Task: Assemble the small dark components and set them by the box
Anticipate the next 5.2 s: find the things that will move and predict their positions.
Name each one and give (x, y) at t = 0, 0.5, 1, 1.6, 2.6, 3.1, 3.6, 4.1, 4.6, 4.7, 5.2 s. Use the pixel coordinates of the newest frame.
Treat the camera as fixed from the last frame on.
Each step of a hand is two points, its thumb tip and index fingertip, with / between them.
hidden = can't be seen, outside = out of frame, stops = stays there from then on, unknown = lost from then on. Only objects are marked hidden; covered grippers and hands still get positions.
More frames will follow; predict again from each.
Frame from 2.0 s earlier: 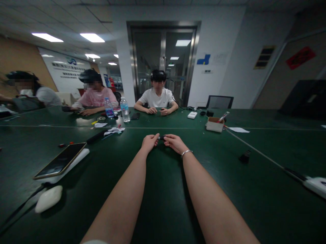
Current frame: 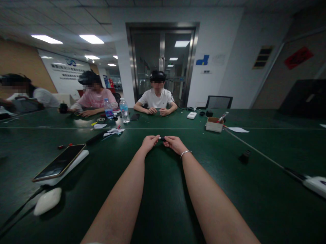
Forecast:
left hand: (160, 135)/(157, 142) (160, 135)/(158, 142) (161, 139)/(159, 139) (159, 136)/(159, 136) (158, 136)/(160, 138) (159, 137)/(160, 136) stops

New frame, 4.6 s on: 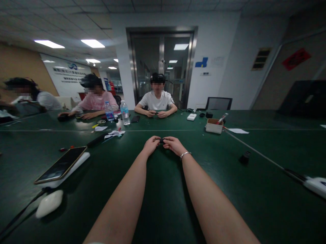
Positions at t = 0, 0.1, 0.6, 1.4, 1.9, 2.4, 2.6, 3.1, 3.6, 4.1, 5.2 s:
right hand: (163, 141)/(164, 139) (163, 141)/(164, 139) (163, 139)/(164, 140) (164, 138)/(165, 137) (165, 141)/(166, 132) (165, 137)/(164, 137) stops

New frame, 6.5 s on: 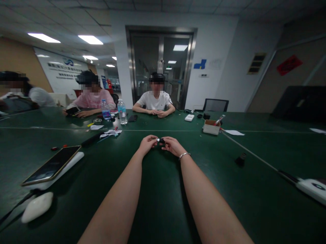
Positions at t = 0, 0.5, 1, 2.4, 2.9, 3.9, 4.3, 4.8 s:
left hand: (158, 139)/(158, 138) (158, 138)/(156, 136) (158, 138)/(157, 139) (156, 137)/(155, 145) (156, 137)/(156, 144) (157, 137)/(157, 144) (156, 135)/(156, 143) (159, 143)/(158, 138)

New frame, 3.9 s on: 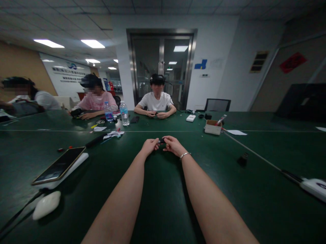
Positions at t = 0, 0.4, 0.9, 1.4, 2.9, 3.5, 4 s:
left hand: (159, 138)/(159, 145) (158, 136)/(158, 144) (161, 144)/(160, 139) stops

